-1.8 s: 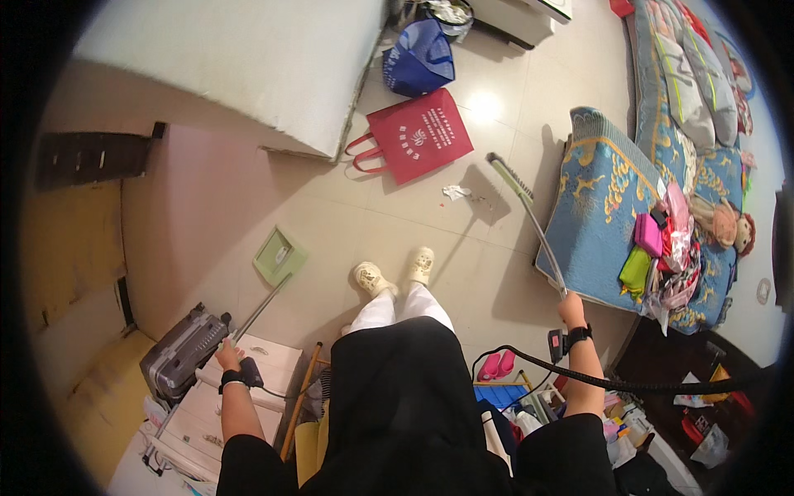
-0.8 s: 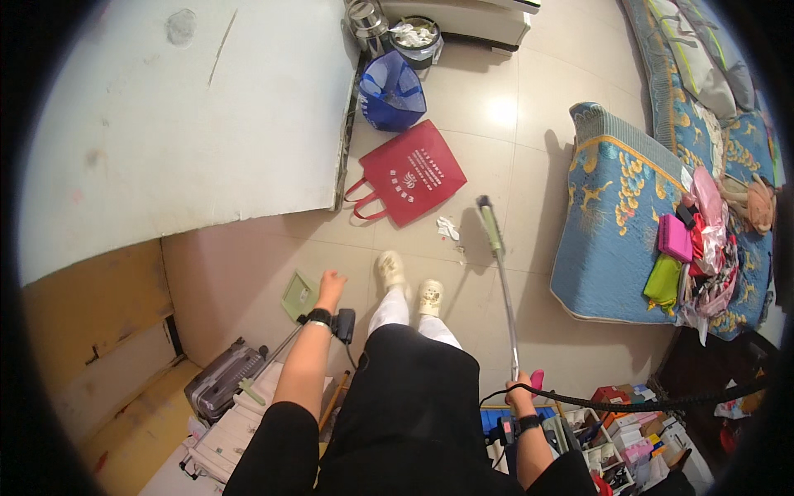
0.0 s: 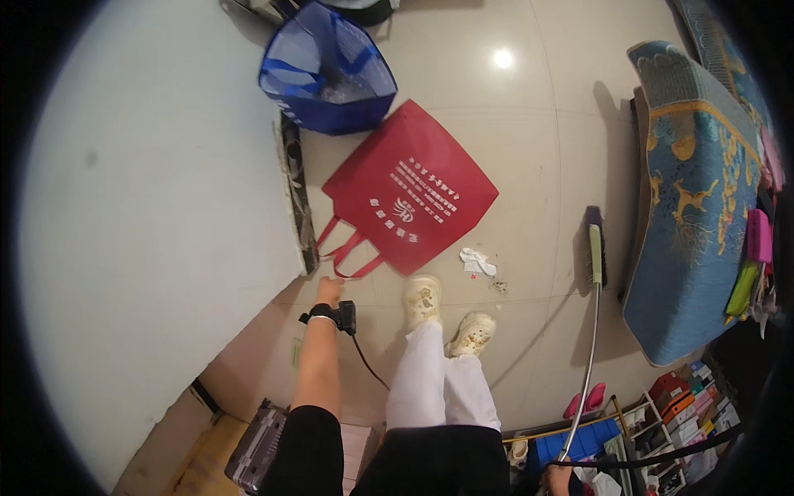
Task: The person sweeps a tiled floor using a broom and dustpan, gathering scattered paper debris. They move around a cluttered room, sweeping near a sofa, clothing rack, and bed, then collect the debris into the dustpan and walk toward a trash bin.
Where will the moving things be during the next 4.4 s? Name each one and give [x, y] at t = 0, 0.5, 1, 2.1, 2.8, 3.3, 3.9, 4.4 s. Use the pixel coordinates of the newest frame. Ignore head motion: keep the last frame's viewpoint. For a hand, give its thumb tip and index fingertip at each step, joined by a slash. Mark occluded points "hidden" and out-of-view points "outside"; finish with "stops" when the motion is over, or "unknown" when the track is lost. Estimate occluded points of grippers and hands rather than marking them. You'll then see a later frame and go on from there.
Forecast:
green broom with metal handle: [595, 253] [595, 263] [588, 315] [570, 392] [554, 432] [514, 466] [510, 461] [612, 431]
red tote bag: [411, 187] [408, 198] [392, 303] hidden [637, 362] hidden [736, 291] [736, 291]
left hand: [342, 280]/[330, 276] [361, 279]/[359, 287] [171, 294]/[198, 309] unknown
right hand: [546, 458]/[545, 462] [543, 464]/[551, 461] [544, 481]/[547, 479] [506, 483]/[506, 482] [475, 492]/[472, 491] [436, 492]/[430, 493] [461, 493]/[456, 495] [532, 483]/[529, 490]

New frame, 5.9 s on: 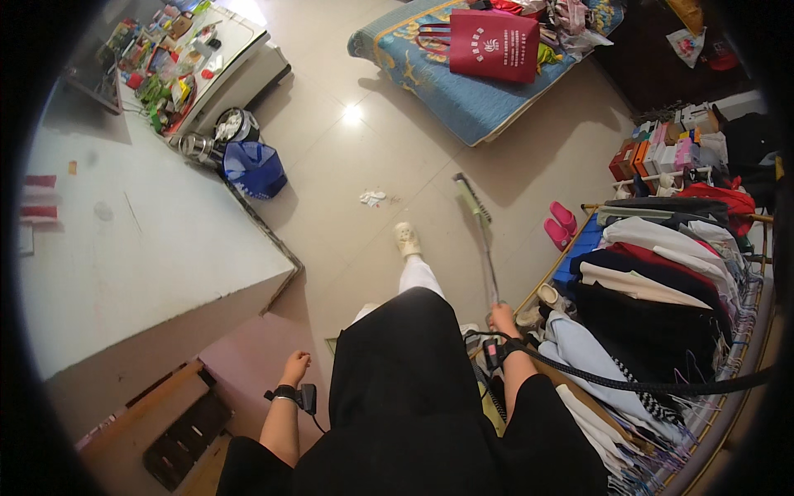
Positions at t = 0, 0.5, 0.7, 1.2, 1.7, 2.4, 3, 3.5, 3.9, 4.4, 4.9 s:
green broom with metal handle: [473, 201] [541, 229] [508, 231] [513, 240] [539, 248] [483, 282] [446, 267] [487, 288] [427, 274] [450, 307] [405, 320]
green long-handled dustpan: [331, 346] [331, 346] [331, 346] [331, 346] [331, 346] [331, 346] [331, 346] [348, 365] [303, 366] [278, 342] [283, 336]
left hand: [307, 356]/[309, 356] [327, 386]/[329, 387] [353, 361]/[353, 360] [375, 332]/[374, 331] [364, 353]/[364, 353] [294, 403]/[289, 402] [347, 449]/[353, 457] [324, 441]/[325, 442] [274, 442]/[281, 444] [241, 413]/[248, 420] [244, 404]/[251, 408]
right hand: [493, 303]/[491, 310] [519, 300]/[522, 301] [485, 323]/[489, 321] [514, 339]/[511, 349] [511, 322]/[508, 330] [487, 369]/[479, 379] [467, 345]/[463, 355] [475, 339]/[474, 351] [456, 349]/[451, 361] [420, 359]/[414, 367] [409, 409]/[403, 416]

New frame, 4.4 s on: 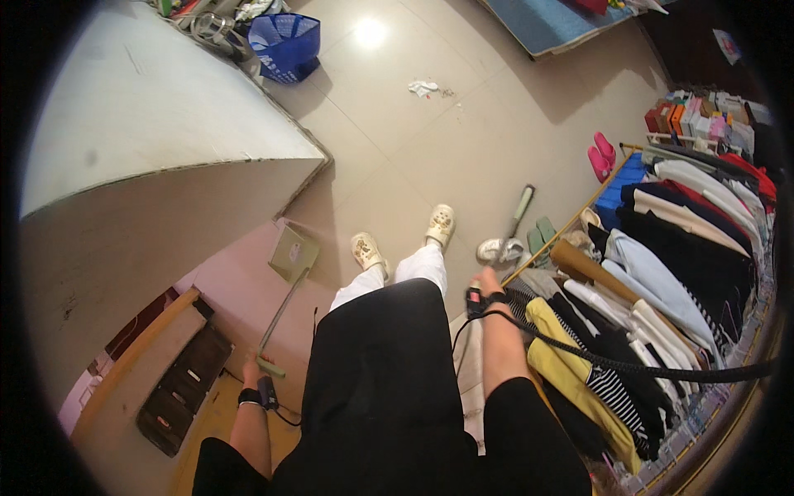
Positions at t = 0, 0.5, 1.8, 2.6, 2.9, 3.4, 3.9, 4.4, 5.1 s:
green broom with metal handle: [521, 207] [475, 216] [455, 258] [474, 259] [490, 294] [464, 280] [448, 321] [451, 354] [426, 346]
left hand: [253, 348]/[263, 357] [255, 335]/[264, 340] [241, 322]/[251, 326] [243, 322]/[251, 326] [244, 320]/[250, 323] [231, 316]/[237, 318] [246, 319]/[251, 321] [247, 308]/[257, 313] [217, 338]/[215, 337]
right hand: [483, 267]/[474, 278] [473, 327]/[464, 337] [453, 365]/[446, 374] [451, 353]/[442, 361] [441, 354]/[435, 360] [425, 362]/[412, 371] [394, 355]/[388, 361] [407, 401]/[397, 407] [376, 403]/[365, 407]

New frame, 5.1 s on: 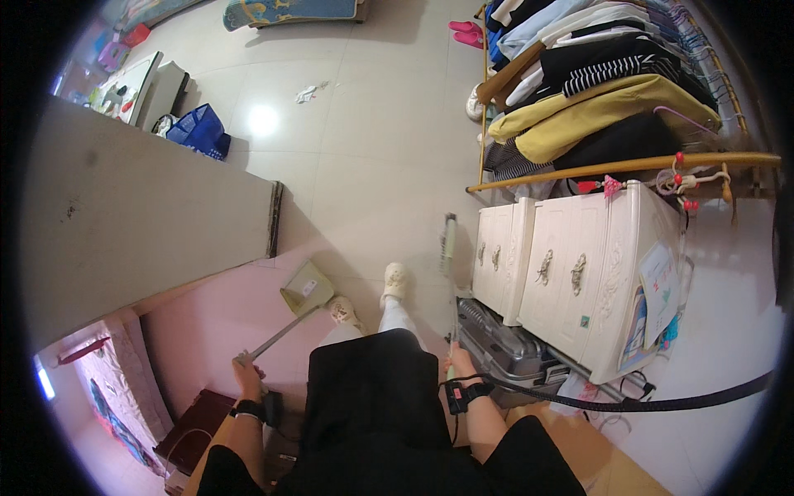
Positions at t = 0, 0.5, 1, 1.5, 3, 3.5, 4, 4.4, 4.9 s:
green broom with metal handle: [448, 243] [415, 262] [438, 308] [386, 274] [337, 81] [257, 25] [177, 60] [171, 76] [222, 93]
green long-handled dustpan: [306, 289] [273, 308] [270, 310] [266, 309] [293, 248] [267, 194] [260, 164] [272, 139] [276, 140]
left hand: [248, 356]/[248, 358] [235, 377]/[233, 379] [235, 381]/[231, 383] [241, 386]/[237, 383] [293, 343]/[287, 343] [274, 279]/[280, 285] [300, 191]/[305, 204] [283, 121]/[299, 118] [305, 126]/[317, 136]
right hand: [454, 339]/[447, 352] [400, 338]/[396, 347] [413, 363]/[408, 371] [405, 349]/[402, 362] [429, 125]/[442, 131] [340, 17]/[353, 17] [223, 34]/[233, 31] [211, 57]/[216, 54] [291, 16]/[290, 16]

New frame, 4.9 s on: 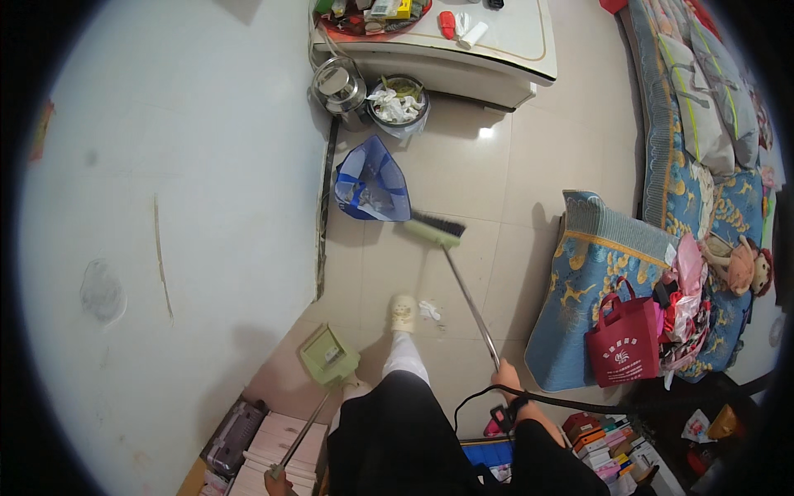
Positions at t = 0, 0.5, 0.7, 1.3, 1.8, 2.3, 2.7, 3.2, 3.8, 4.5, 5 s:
green broom with metal handle: [434, 231] [470, 148] [451, 139] [411, 273] [358, 225] [354, 309] [348, 273] [361, 350] [539, 273] [437, 335] [529, 309]
green long-handled dustpan: [329, 356] [327, 326] [334, 334] [328, 364] [319, 351] [305, 372] [297, 385] [298, 391] [313, 375] [311, 383] [315, 390]
left hand: [280, 468]/[278, 469] [288, 461]/[281, 458] [293, 466]/[285, 462] [302, 459]/[297, 455] [301, 456]/[298, 454] [294, 456]/[290, 453] [294, 451]/[287, 449] [293, 445]/[286, 443] [285, 444]/[275, 441] [289, 439]/[279, 438] [293, 432]/[288, 435]
right hand: [499, 369]/[501, 365] [508, 286]/[510, 283] [484, 259]/[486, 259] [490, 399]/[493, 394] [438, 327]/[441, 325] [445, 398]/[447, 393] [398, 359]/[400, 357] [444, 423]/[445, 418] [516, 367]/[519, 366] [451, 438]/[455, 433] [515, 390]/[513, 398]

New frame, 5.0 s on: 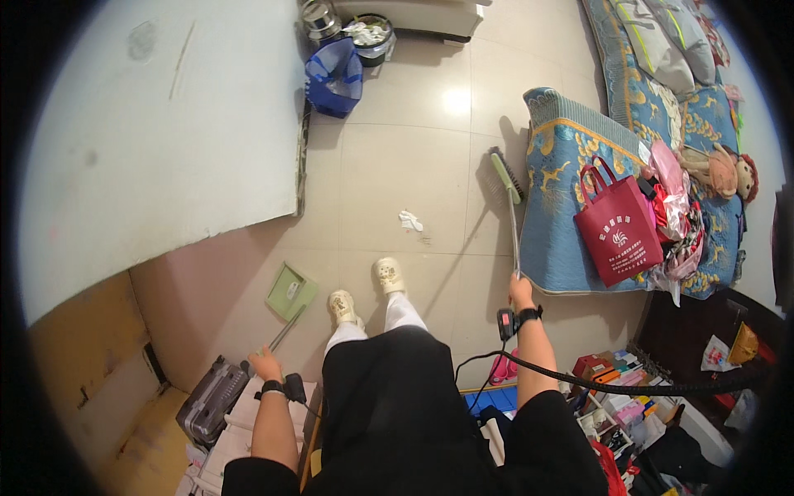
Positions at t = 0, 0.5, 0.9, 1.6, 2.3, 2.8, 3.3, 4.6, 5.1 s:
green broom with metal handle: [506, 177] [471, 208] [428, 236] [384, 268] [392, 235] [369, 281] [471, 322] [444, 325] [374, 313]
green long-handled dustpan: [290, 293] [299, 284] [277, 268] [241, 284] [238, 290] [222, 287] [244, 289] [258, 284] [226, 285]
crumpled white paper scrap: [411, 221] [411, 221] [411, 221] [411, 221] [411, 221] [328, 293] [336, 286] stops
left hand: [264, 347]/[259, 354] [240, 350]/[237, 356] [208, 340]/[205, 347] [180, 326]/[176, 328] [182, 346]/[182, 350] [170, 339]/[168, 339] [174, 334]/[171, 335] [165, 308]/[158, 304] [151, 302]/[148, 296]
right hand: [512, 274]/[512, 287] [455, 317]/[453, 326] [439, 364]/[439, 371] [346, 364]/[345, 367] [371, 336]/[373, 340] [362, 403]/[365, 407] [411, 373]/[415, 371] [361, 384]/[361, 385] [316, 398]/[319, 400]

